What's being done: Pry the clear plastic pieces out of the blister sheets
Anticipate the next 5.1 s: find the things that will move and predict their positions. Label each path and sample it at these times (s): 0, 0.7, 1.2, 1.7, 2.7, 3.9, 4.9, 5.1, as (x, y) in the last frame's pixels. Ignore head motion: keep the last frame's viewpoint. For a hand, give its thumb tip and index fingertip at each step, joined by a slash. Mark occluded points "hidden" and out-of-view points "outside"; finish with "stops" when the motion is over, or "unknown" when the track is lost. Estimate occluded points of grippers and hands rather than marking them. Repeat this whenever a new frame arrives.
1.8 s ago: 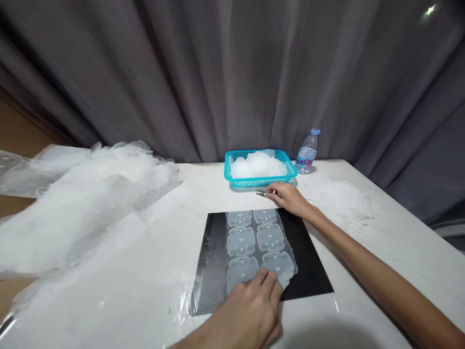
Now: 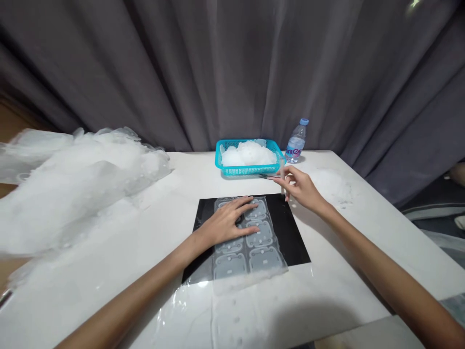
white pen knife: (283, 178) (290, 217) (285, 217) (284, 218) (287, 218) (284, 186) (269, 203) (272, 199)
clear plastic piece: (256, 208) (256, 208) (256, 208) (256, 208) (256, 208) (259, 189) (248, 218) (248, 219)
left hand: (258, 230)/(257, 206) (259, 232)/(257, 214) (259, 233)/(257, 211) (260, 233)/(257, 210) (259, 234)/(257, 210) (259, 232)/(250, 191) (255, 212)/(251, 208) (254, 214)/(248, 207)
right hand: (275, 181)/(278, 180) (270, 221)/(269, 219) (265, 221)/(264, 222) (265, 222)/(263, 224) (270, 220)/(268, 221) (269, 182)/(267, 187) (254, 197)/(254, 205) (253, 200)/(254, 204)

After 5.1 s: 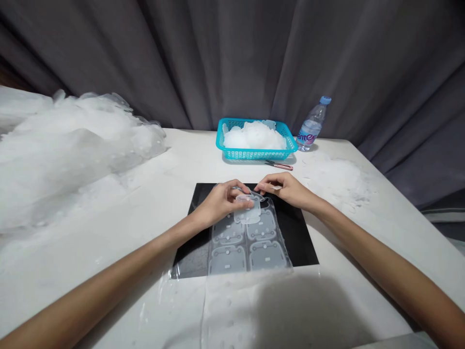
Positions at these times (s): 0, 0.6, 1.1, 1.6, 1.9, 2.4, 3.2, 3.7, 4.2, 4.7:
white pen knife: (278, 188) (271, 193) (266, 196) (274, 195) (279, 190) (275, 166) (271, 139) (272, 201) (268, 208) (257, 213)
clear plastic piece: (248, 208) (251, 206) (253, 208) (249, 200) (250, 199) (248, 197) (261, 137) hidden hidden hidden
left hand: (256, 204)/(249, 196) (258, 201)/(248, 197) (258, 205)/(259, 206) (254, 194)/(249, 189) (253, 192)/(247, 189) (256, 213)/(248, 190) (238, 206)/(240, 201) (230, 224)/(237, 202) (226, 217)/(221, 205) (231, 226)/(232, 204)
right hand: (256, 188)/(256, 193) (254, 192)/(256, 196) (262, 183)/(263, 188) (258, 191)/(255, 187) (259, 192)/(257, 187) (258, 189)/(262, 188) (269, 132)/(268, 133) (244, 199)/(247, 209) (244, 209)/(245, 211) (236, 214)/(234, 215)

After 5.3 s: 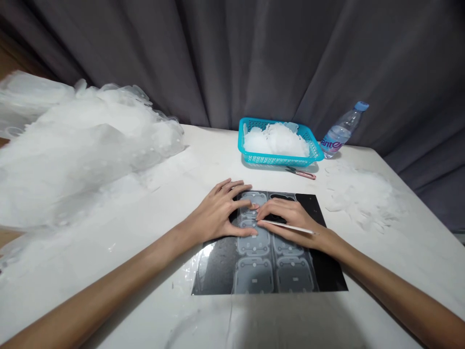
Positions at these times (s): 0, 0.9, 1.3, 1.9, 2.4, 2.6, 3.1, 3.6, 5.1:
white pen knife: (286, 226) (291, 224) (286, 236) (285, 209) (306, 181) (302, 208) (259, 194) (266, 192) (266, 193)
clear plastic piece: (252, 204) (252, 204) (252, 204) (252, 202) (265, 187) (254, 209) (253, 213) (252, 214) (247, 212)
left hand: (256, 236)/(251, 209) (255, 235)/(252, 207) (256, 235)/(255, 204) (258, 235)/(252, 183) (257, 206)/(246, 202) (254, 192)/(250, 214) (247, 210)/(251, 208) (255, 202)/(250, 208) (253, 208)/(252, 205)
right hand: (262, 224)/(259, 224) (268, 224)/(267, 225) (262, 226)/(258, 222) (261, 204)/(256, 207) (277, 179)/(271, 184) (271, 216)/(257, 214) (249, 197)/(248, 200) (251, 195)/(253, 199) (268, 182)/(266, 185)

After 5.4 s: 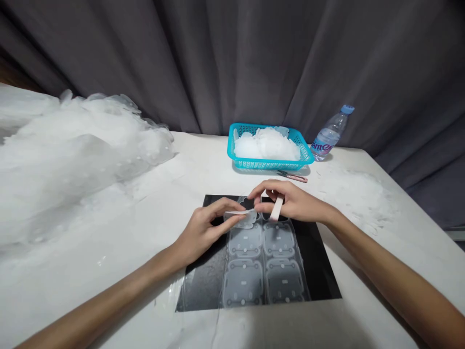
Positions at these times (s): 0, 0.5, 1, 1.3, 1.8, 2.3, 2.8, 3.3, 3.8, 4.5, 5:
clear plastic blister sheet: (264, 260) (264, 260) (252, 262) (249, 259) (257, 257) (258, 262) stops
white pen knife: (276, 209) (297, 157) (279, 130) (304, 180) (315, 233) (313, 232) (309, 235) (307, 246) (318, 241) (310, 255) (314, 181)
clear plastic piece: (241, 217) (265, 159) (270, 137) hidden hidden hidden hidden hidden hidden hidden hidden
clear plastic piece: (279, 238) (279, 238) (269, 224) (267, 217) (272, 214) (271, 213) (271, 213) (271, 213) (271, 213) (270, 213) (277, 184)
clear plastic piece: (245, 241) (245, 241) (236, 222) (236, 216) (239, 211) stops
left hand: (242, 217)/(242, 213) (245, 254)/(251, 212) (240, 233)/(235, 199) (243, 226)/(243, 202) (269, 257)/(273, 218) (270, 242)/(272, 214) (271, 244)/(272, 215) (271, 245)/(272, 216) (271, 244)/(272, 215) (274, 246)/(266, 201) (271, 249)/(262, 192)
right hand: (254, 205)/(251, 201) (276, 152)/(276, 154) (281, 129)/(278, 128) (290, 162)/(273, 170) (285, 236)/(283, 236) (286, 233)/(281, 234) (285, 235)/(281, 235) (286, 242)/(278, 241) (294, 237)/(287, 236) (277, 236)/(268, 227) (289, 174)/(286, 185)

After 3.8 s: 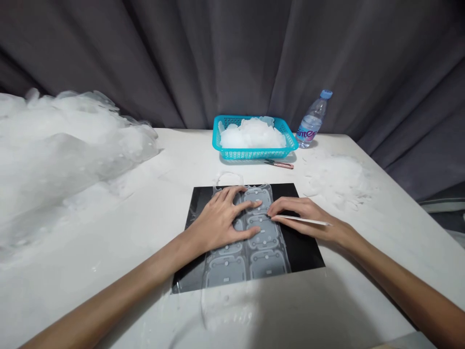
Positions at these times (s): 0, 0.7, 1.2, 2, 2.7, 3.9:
white pen knife: (299, 220) (294, 234) (296, 167) (284, 207) (259, 200) (279, 195)
clear plastic piece: (258, 201) (256, 201) (263, 173) (243, 224) (259, 228) (247, 213)
left hand: (259, 229)/(260, 203) (261, 230)/(252, 190) (259, 233)/(248, 182) (246, 207)/(246, 209) (252, 236)/(256, 239) (243, 200)/(238, 203)
right hand: (278, 220)/(272, 220) (264, 221)/(255, 213) (272, 162)/(271, 173) (259, 189)/(246, 190) (253, 189)/(257, 194) (256, 199)/(256, 200)

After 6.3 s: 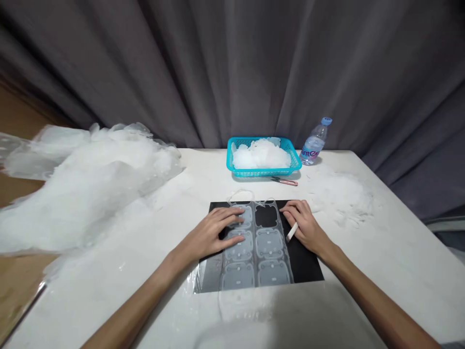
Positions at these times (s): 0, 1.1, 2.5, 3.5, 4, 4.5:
white pen knife: (292, 232) (269, 227) (265, 233) (272, 229) (270, 246) (280, 188)
clear plastic piece: (240, 217) (240, 217) (240, 217) (240, 217) (240, 217) (253, 197)
left hand: (242, 238)/(245, 223) (244, 244)/(243, 220) (244, 245)/(243, 220) (244, 245)/(244, 220) (243, 244)/(242, 217) (242, 244)/(238, 198)
right hand: (288, 214)/(280, 213) (249, 231)/(248, 230) (246, 235)/(246, 237) (252, 233)/(251, 234) (246, 235)/(242, 230) (258, 186)/(257, 191)

